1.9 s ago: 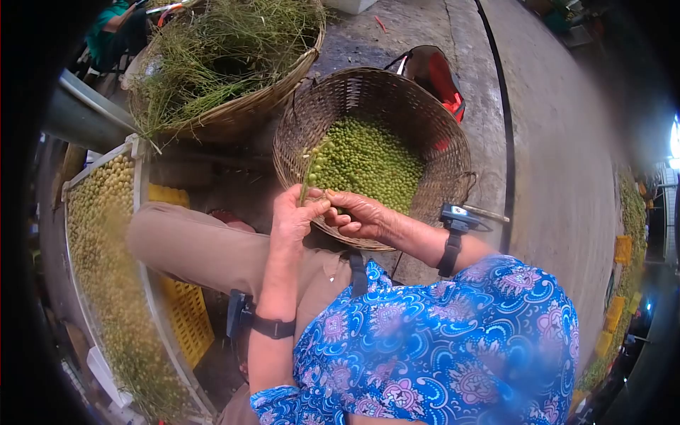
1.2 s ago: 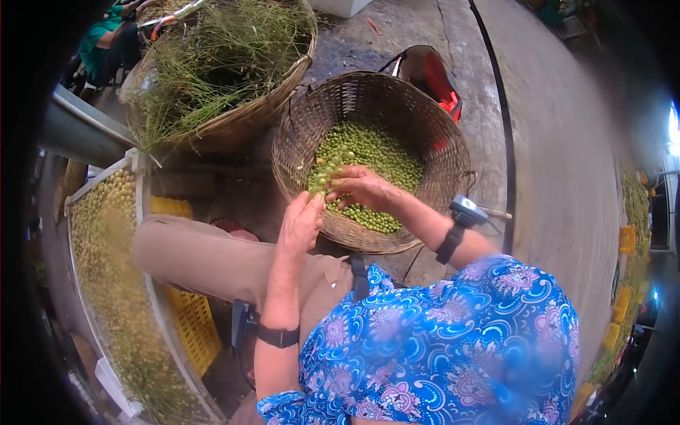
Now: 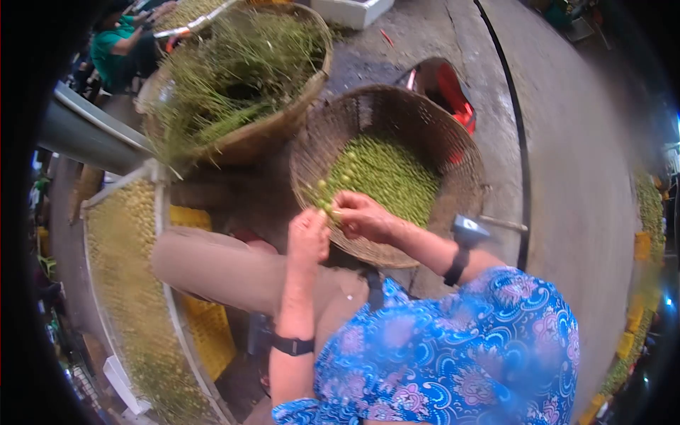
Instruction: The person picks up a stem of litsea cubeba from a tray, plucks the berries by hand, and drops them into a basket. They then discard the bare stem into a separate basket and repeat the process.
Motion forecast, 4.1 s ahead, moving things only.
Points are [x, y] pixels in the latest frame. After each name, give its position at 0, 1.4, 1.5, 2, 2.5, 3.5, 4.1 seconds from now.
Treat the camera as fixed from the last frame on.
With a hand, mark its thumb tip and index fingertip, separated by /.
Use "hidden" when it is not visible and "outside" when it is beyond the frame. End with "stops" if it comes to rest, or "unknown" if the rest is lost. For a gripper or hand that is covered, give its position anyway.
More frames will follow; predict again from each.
sprig with small green berries: [324, 198] [324, 204] [326, 202] [332, 202] [334, 215] [318, 205] [334, 208]
left hand: [323, 210]/[332, 215] [322, 213]/[326, 228] [323, 213]/[330, 228] [335, 215]/[329, 221] [335, 220]/[345, 230] [314, 220]/[322, 233] [331, 222]/[341, 233]
right hand: [335, 212]/[336, 215] [338, 217]/[336, 229] [339, 217]/[336, 232] [353, 227]/[359, 239] [343, 221]/[329, 220] [326, 216]/[322, 216] [337, 192]/[329, 207]

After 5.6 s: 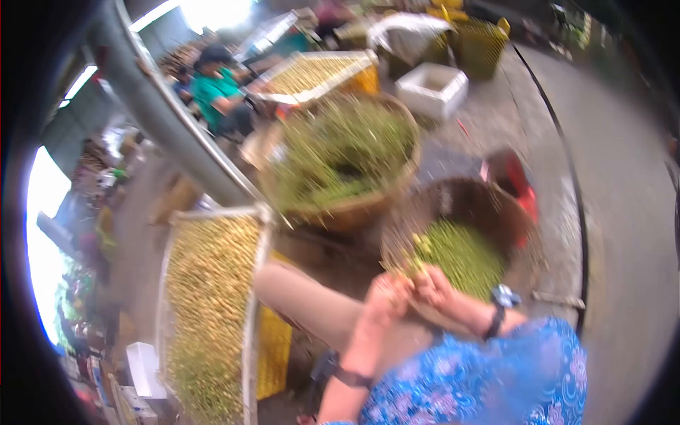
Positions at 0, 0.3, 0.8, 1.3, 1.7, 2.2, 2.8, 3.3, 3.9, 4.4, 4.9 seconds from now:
sprig with small green berries: [411, 262] [407, 267] [400, 263] [395, 263] [393, 266] [398, 268] [396, 270] [406, 268] [406, 270] [403, 281] [404, 270]
left hand: [405, 277]/[406, 281] [401, 279]/[404, 288] [395, 275]/[397, 284] [391, 277]/[394, 286] [388, 277]/[395, 287] [391, 279]/[397, 289] [393, 276]/[396, 285] [401, 275]/[405, 283] [405, 283]/[411, 287] [399, 287]/[405, 283] [401, 282]/[408, 285]
right hand: [418, 264]/[413, 269] [416, 265]/[413, 266] [415, 256]/[410, 265] [427, 243]/[423, 250] [406, 265]/[390, 267] [404, 271]/[399, 271] [408, 252]/[399, 253] [426, 260]/[418, 265] [440, 265]/[431, 276] [409, 286]/[406, 281] [436, 261]/[436, 248]

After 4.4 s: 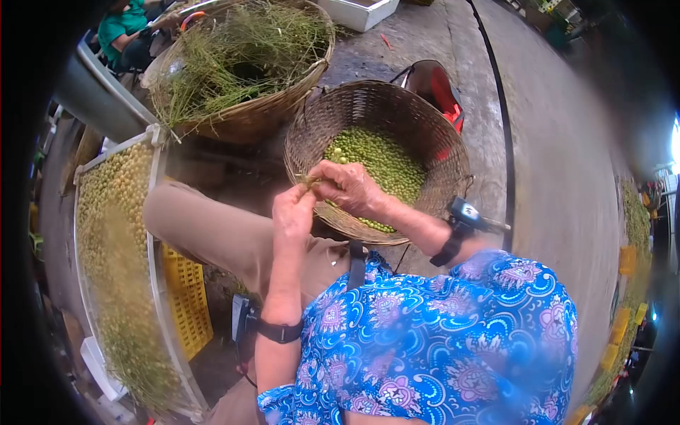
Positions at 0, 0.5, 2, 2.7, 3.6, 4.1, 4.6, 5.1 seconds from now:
sprig with small green berries: [311, 183] [312, 167] [327, 197] [266, 171] hidden hidden hidden hidden
leafy sprig with large yellow berries: hidden hidden hidden hidden hidden hidden [142, 355] [115, 362]
left hand: [308, 192]/[315, 187] [308, 183]/[318, 187] [323, 204]/[329, 210] [269, 183]/[277, 188] [126, 316]/[134, 307] [172, 370]/[160, 361] [154, 358]/[151, 355] [122, 369]/[127, 368]
right hand: [320, 187]/[316, 181] [351, 160]/[352, 144] [363, 163]/[361, 168] [293, 190]/[281, 173] [164, 205]/[147, 204] [138, 315]/[131, 317] [160, 351]/[160, 347] [139, 338]/[140, 338]

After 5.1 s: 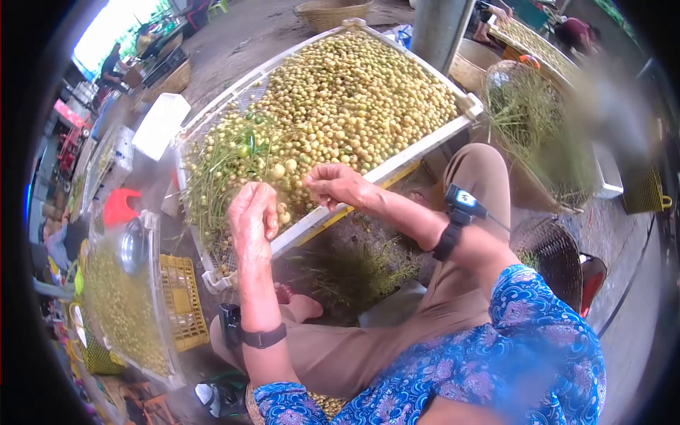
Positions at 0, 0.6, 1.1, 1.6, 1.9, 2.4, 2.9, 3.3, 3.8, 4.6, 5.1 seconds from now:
leafy sprig with large yellow berries: [266, 170] [280, 204] [279, 208] [275, 213] [270, 210] [256, 205] [283, 201] [272, 205] [294, 216] [320, 220] [334, 230]
left hand: [263, 184]/[270, 192] [261, 218]/[268, 219] [272, 219]/[278, 224] [267, 222]/[275, 228] [260, 220]/[267, 228] [263, 215]/[261, 216] [311, 222]/[293, 210] [284, 222]/[276, 216] [288, 236]/[294, 246] [313, 244]/[316, 258] [313, 231]/[313, 236]
right hand: [310, 191]/[308, 192] [332, 208]/[305, 191] [321, 191]/[313, 193] [326, 220]/[331, 211] [333, 200]/[343, 191] [308, 224]/[312, 221] [317, 234]/[319, 227] [316, 227]/[317, 227] [331, 147]/[323, 154] [334, 161]/[316, 175] [345, 159]/[340, 170]

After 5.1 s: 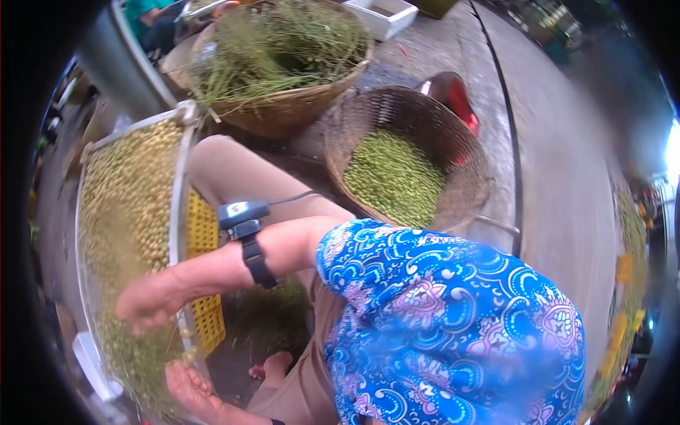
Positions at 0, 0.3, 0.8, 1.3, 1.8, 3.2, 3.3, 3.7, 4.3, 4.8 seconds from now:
leafy sprig with large yellow berries: [181, 345] [182, 328] [172, 341] [169, 330] [166, 340] [171, 351] [173, 350] [161, 365] [166, 358] [173, 347]
left hand: [174, 362]/[177, 365] [177, 350]/[181, 352] [178, 353]/[187, 361] [176, 333]/[169, 331] [188, 338]/[177, 339] [171, 356]/[182, 355] [175, 357]/[186, 359] [163, 368]/[172, 368] [166, 364]/[175, 365] [181, 351]/[188, 353]
right hand: [124, 315]/[131, 324] [132, 292]/[137, 295] [149, 219]/[151, 232] [164, 304]/[173, 307] [176, 337]/[182, 335] [166, 322]/[173, 329] [165, 326]/[175, 336] [153, 293]/[164, 310] [171, 316]/[177, 326] [181, 331]/[190, 341]

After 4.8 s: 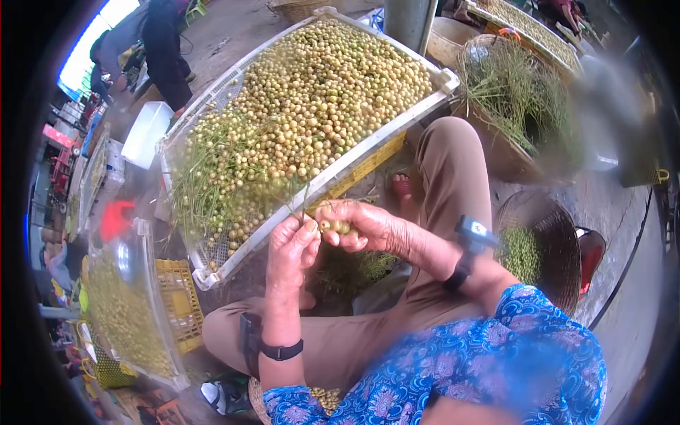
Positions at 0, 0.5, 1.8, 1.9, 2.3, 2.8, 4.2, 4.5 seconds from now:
leafy sprig with large yellow berries: [303, 210] [320, 214] [333, 240] hidden hidden hidden hidden hidden
left hand: [311, 222]/[313, 229] [329, 225]/[333, 238] [336, 268]/[331, 266] [334, 281]/[326, 267] [341, 266]/[335, 250] [338, 258]/[335, 236] [198, 203]/[172, 177] [186, 193]/[171, 183]
right hand: [329, 210]/[321, 223] [330, 205]/[327, 203] [339, 144]/[329, 159] [362, 137]/[344, 153] [476, 156]/[461, 145] [488, 150]/[485, 134] [261, 135]/[251, 127] [256, 132]/[257, 130]

